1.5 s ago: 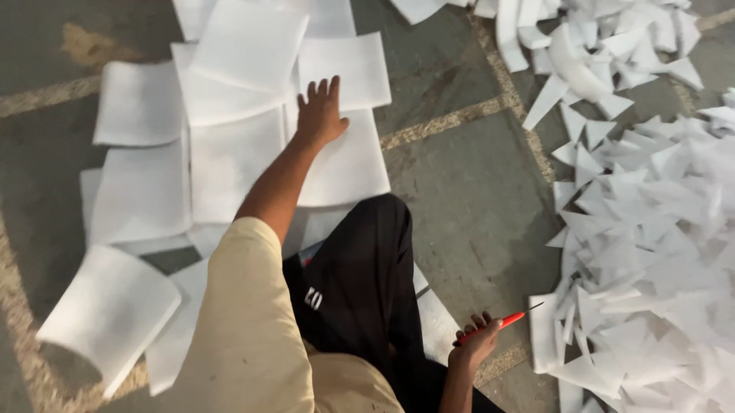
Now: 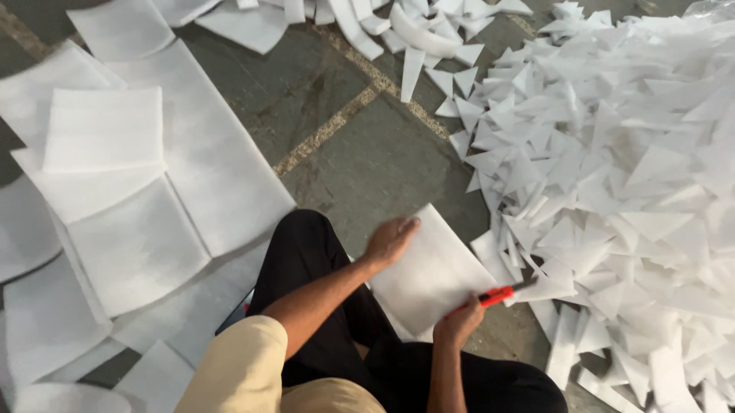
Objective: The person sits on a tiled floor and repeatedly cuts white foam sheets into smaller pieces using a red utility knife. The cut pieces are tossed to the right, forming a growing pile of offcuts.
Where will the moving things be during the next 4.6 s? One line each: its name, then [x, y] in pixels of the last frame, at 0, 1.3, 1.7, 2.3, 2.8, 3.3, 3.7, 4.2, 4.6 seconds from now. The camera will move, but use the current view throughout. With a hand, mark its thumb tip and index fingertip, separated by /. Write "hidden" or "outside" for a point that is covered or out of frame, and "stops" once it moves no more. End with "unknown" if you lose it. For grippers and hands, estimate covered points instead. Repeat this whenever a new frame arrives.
red utility knife: [496, 296] [430, 256] [405, 204] [393, 165] [405, 284] [409, 246] [407, 177] [407, 176] [406, 273]
square white foam sheet: [432, 273] [389, 199] [393, 194] [398, 196] stops
left hand: [419, 230]/[416, 228] [375, 232]/[383, 196] [379, 231]/[386, 184] [383, 224]/[387, 183] [383, 237]/[388, 189] [381, 221]/[384, 189] [382, 212]/[388, 184] [386, 209]/[392, 180] [389, 227]/[388, 188]
right hand: [472, 293]/[471, 288] [419, 269]/[427, 260] [403, 227]/[411, 203] [395, 184]/[397, 164] [409, 310]/[410, 282] [409, 271]/[416, 246] [406, 198]/[411, 177] [408, 197]/[409, 176] [408, 297]/[414, 271]

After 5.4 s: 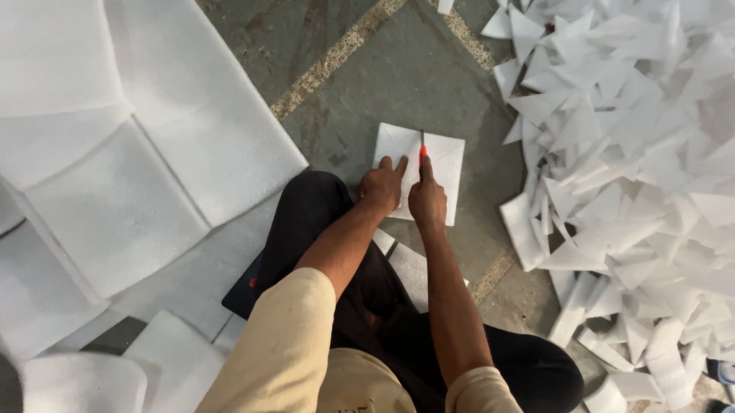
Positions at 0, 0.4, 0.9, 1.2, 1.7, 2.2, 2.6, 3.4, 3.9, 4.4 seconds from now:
red utility knife: [423, 155] [412, 233] [413, 259] [422, 198] [425, 164] [423, 261] [473, 201] [454, 201] [443, 258] [410, 305]
square white foam sheet: [417, 174] [417, 174] [410, 178] [414, 181] [417, 183] [419, 183] [427, 182] [420, 189] [412, 259] [382, 302]
left hand: [395, 206]/[401, 154] [395, 205]/[400, 156] [392, 198]/[397, 182] [394, 203]/[409, 165] [397, 197]/[409, 167] [399, 197]/[414, 173] [403, 181]/[391, 146] [432, 203]/[420, 174] [414, 245]/[417, 222] [389, 297]/[393, 262]
right hand: [422, 184]/[428, 155] [412, 262]/[418, 233] [411, 292]/[420, 260] [417, 231]/[429, 201] [422, 192]/[429, 163] [419, 290]/[434, 268] [460, 211]/[469, 202] [438, 207]/[432, 197] [416, 271]/[417, 265] [386, 310]/[411, 289]

